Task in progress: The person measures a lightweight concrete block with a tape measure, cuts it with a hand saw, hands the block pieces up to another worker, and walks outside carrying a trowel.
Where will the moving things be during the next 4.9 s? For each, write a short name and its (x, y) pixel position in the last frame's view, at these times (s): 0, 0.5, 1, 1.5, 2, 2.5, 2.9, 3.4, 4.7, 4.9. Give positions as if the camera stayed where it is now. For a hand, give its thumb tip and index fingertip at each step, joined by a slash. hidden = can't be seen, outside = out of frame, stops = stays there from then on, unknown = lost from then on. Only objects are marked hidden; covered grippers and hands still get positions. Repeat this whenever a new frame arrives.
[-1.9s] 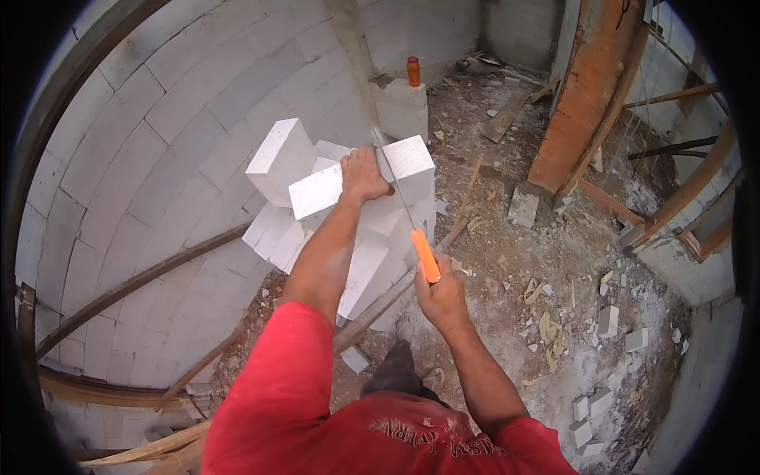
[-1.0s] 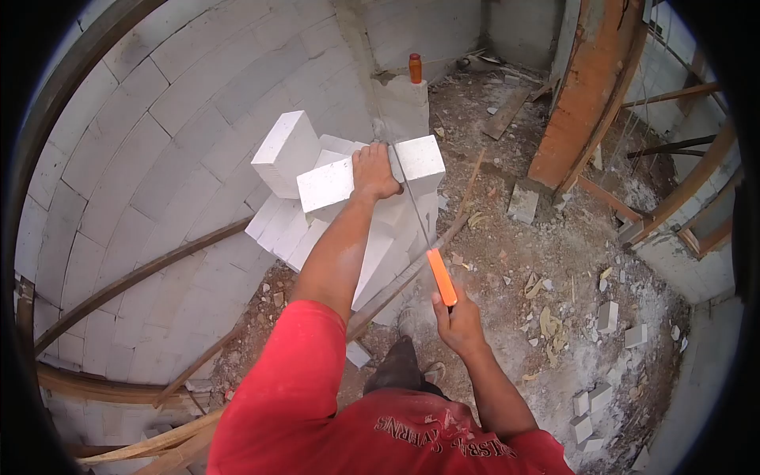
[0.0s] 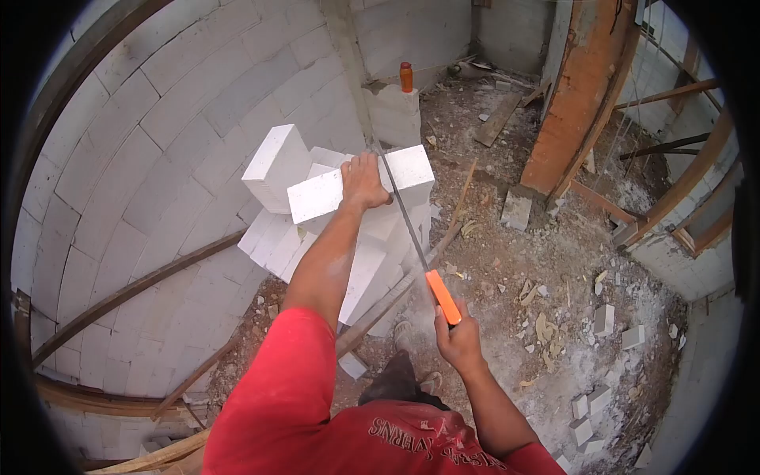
hand saw with orange handle: (419, 252) (407, 213) (415, 237) (423, 267) (429, 281) (416, 240) (422, 254) (410, 219) (407, 215) (429, 273)
left hand: (387, 200)/(376, 160) (385, 197)/(372, 157) (387, 191)/(373, 155) (386, 193)/(373, 156) (385, 194)/(373, 160) (387, 198)/(375, 159) (386, 190)/(373, 152) (388, 197)/(375, 159) (382, 184)/(369, 146) (383, 186)/(369, 151)
right hand: (437, 306)/(444, 291) (423, 257)/(431, 246) (429, 292)/(438, 277) (440, 327)/(448, 313) (444, 338)/(454, 321) (430, 285)/(437, 276) (438, 300)/(446, 289) (423, 251)/(431, 244) (424, 251)/(430, 242) (451, 330)/(458, 316)

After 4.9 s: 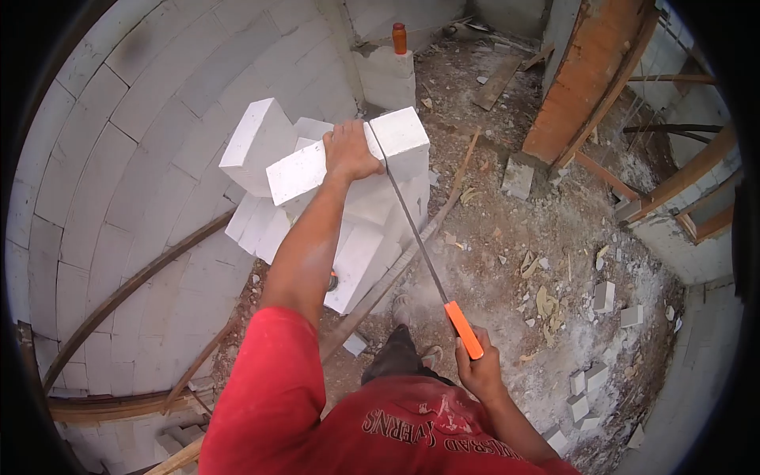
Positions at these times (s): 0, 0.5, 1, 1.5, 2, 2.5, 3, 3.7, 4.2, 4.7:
hand saw with orange handle: (432, 271) (409, 209) (423, 233) (436, 264) (433, 255) (416, 220) (401, 194) (386, 173) (509, 332) (529, 414)
small white concrete block offcut: hidden hidden hidden hidden hidden hidden hidden hidden (404, 129) (546, 226)
left hand: (377, 167)/(360, 127) (404, 151)/(367, 113) (396, 140)/(364, 107) (397, 144)/(366, 112) (395, 144)/(365, 111) (396, 145)/(365, 112) (397, 144)/(364, 112) (395, 141)/(364, 107) (409, 134)/(377, 107) (555, 235)/(549, 193)
right hand: (456, 336)/(464, 319) (424, 256)/(437, 243) (447, 284)/(453, 276) (462, 327)/(469, 312) (450, 292)/(456, 282) (433, 254)/(443, 249) (412, 213)/(424, 214) (389, 185)/(402, 185) (542, 390)/(550, 379) (532, 422)/(529, 428)

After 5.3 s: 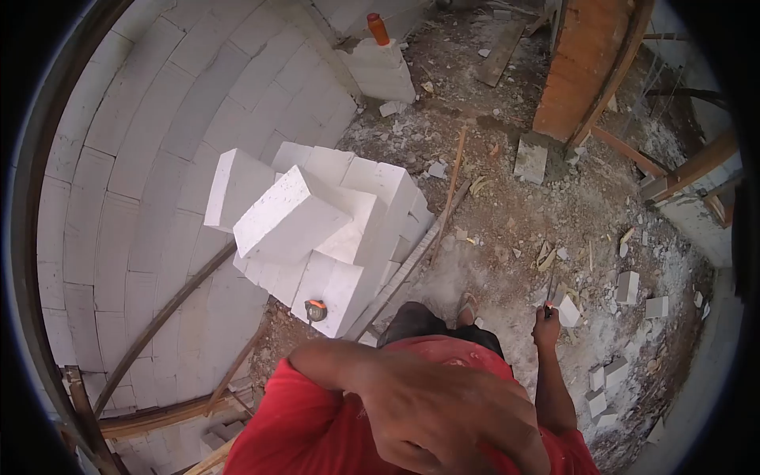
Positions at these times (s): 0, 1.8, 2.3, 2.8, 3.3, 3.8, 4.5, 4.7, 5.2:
hand saw with orange handle: (550, 299) (367, 178) stops
white lightweight concrete block: (290, 217) hidden (556, 307) (567, 446) outside hidden hidden hidden hidden
white lightweight concrete block: (235, 189) (235, 189) (302, 181) (449, 251) (515, 279) (659, 306) hidden hidden hidden

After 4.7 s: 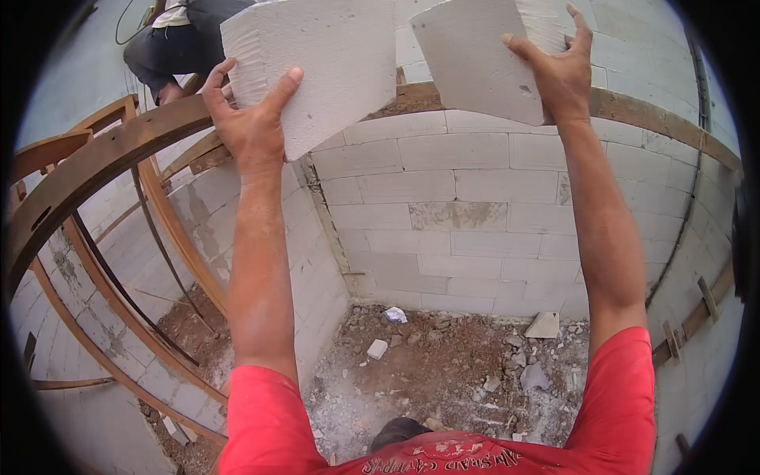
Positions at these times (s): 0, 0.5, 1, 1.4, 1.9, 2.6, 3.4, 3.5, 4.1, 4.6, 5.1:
white lightweight concrete block: (489, 57) (448, 34) hidden hidden hidden hidden hidden hidden hidden hidden hidden
white lightweight concrete block: (315, 69) (377, 48) hidden hidden hidden hidden hidden hidden hidden hidden hidden
left hand: (297, 77)/(232, 65) (392, 43)/(352, 37) (395, 58)/(356, 51) (433, 383)/(428, 376) outside unknown
right hand: (513, 45)/(561, 11) (437, 12)/outside (413, 57)/(448, 34) outside outside unknown

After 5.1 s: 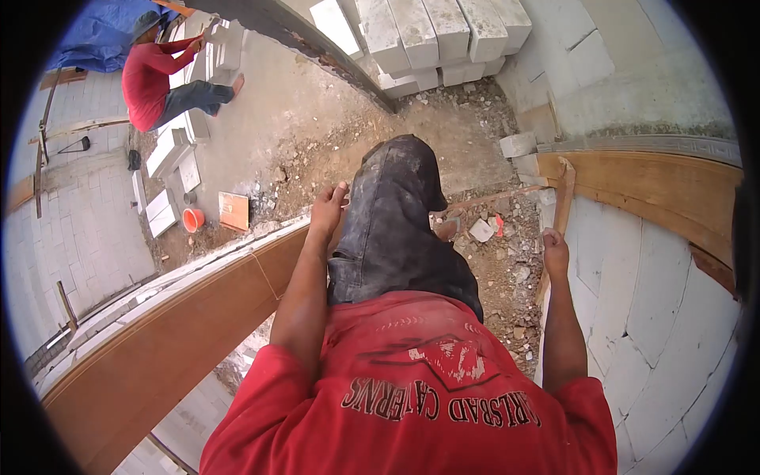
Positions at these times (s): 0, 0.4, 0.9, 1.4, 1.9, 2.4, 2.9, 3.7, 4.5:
left hand: (347, 186)/(347, 191) (366, 208)/(374, 218) (335, 111)/(339, 121) (336, 183)/(342, 189) (223, 156)/(225, 160) (234, 33)/(236, 36) (211, 48)/(209, 55) outside unknown
right hand: (543, 236)/(544, 233) (507, 261)/(515, 259) (490, 94)/(503, 93) (345, 92)/(356, 94) (264, 105)/(276, 101) (308, 40)/(320, 40) outside outside outside

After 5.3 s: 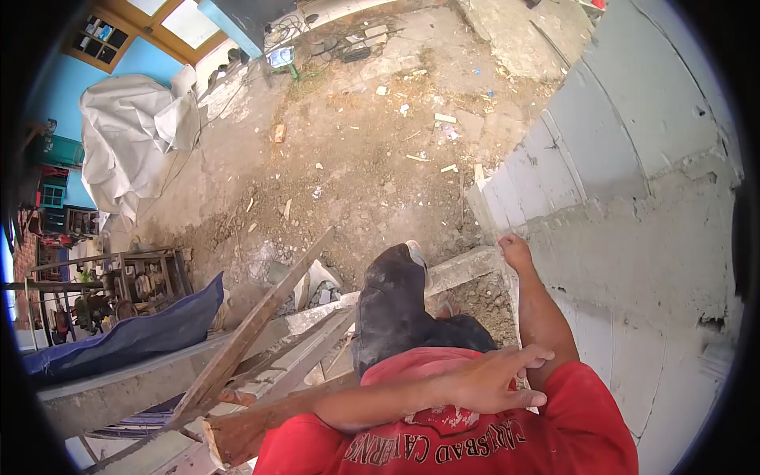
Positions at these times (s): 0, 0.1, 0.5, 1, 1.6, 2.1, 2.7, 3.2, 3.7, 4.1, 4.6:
left hand: (540, 400)/(547, 352) (539, 357)/(544, 314) (471, 174)/(474, 171) (488, 72)/(489, 79) (507, 51)/(510, 51) (549, 22)/(551, 25) (535, 17)/(529, 21) outside outside outside outside
right hand: (499, 240)/(502, 241) (499, 238)/(501, 239) (456, 168)/(459, 171) (470, 109)/(474, 116) (529, 95)/(530, 101) (555, 114)/(554, 118) (609, 39)/(607, 43) (604, 38)/(603, 43) (610, 22)/(612, 27) (602, 11)/(603, 14) (588, 17)/(589, 21)

